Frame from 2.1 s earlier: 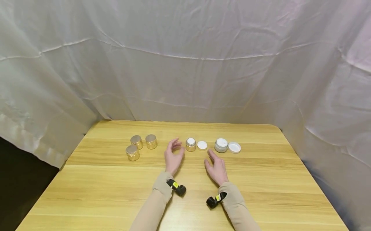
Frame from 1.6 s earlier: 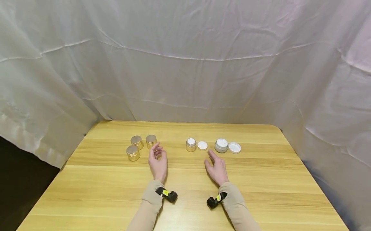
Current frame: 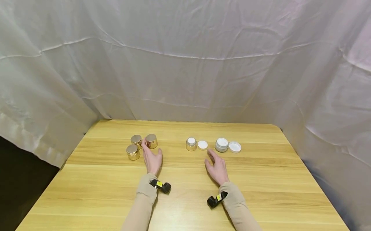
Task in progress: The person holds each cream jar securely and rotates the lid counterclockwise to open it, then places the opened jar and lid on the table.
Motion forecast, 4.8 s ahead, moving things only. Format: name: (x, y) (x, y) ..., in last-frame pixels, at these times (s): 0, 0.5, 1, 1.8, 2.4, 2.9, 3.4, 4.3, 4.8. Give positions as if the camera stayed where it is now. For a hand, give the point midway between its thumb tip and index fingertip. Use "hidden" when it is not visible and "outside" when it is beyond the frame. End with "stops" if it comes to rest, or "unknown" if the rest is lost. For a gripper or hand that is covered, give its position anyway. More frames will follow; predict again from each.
small gold cream jar: (151, 142) (151, 142) (154, 144) (168, 154) (178, 166) (179, 160) (177, 157) (174, 151) (183, 157)
gold lid with white lining: (151, 137) (151, 137) (154, 139) (167, 149) (179, 162) (181, 157) (178, 152) (176, 147) (186, 152)
left hand: (154, 143) (154, 141) (154, 140) (170, 154) (183, 166) (182, 162) (178, 156) (174, 152) (181, 154)

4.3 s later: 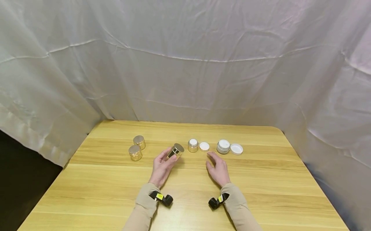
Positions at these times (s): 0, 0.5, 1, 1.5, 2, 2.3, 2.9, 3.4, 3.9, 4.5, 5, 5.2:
small gold cream jar: (176, 152) (186, 158) (189, 161) stops
gold lid with white lining: (179, 148) (188, 152) (192, 156) (193, 158) stops
left hand: (176, 153) (183, 155) (188, 157) (191, 158) stops
right hand: (208, 157) (207, 157) (203, 160) (196, 161) (195, 161) (194, 161) (194, 161) (194, 161) (194, 160) (193, 160) stops

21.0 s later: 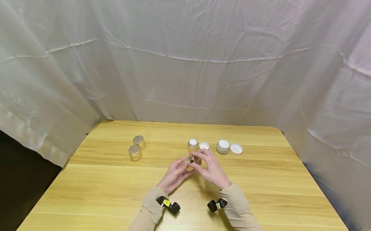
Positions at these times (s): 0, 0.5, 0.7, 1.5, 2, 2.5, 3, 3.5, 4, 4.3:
small gold cream jar: (191, 164) (190, 162) (190, 161) (188, 160) (185, 158) (179, 154) (176, 153) (171, 151) (167, 149) (165, 148)
gold lid with white lining: (196, 159) (197, 156) (199, 154) (200, 155) (197, 159) (192, 162) (188, 161) (183, 158) (178, 154) (178, 151)
left hand: (191, 160) (190, 159) (189, 158) (186, 157) (183, 154) (177, 152) (174, 151) (171, 150) (166, 148) (165, 148)
right hand: (191, 159) (193, 155) (196, 153) (202, 151) (198, 159) (193, 160) (188, 160) (183, 159) (179, 155) (178, 153)

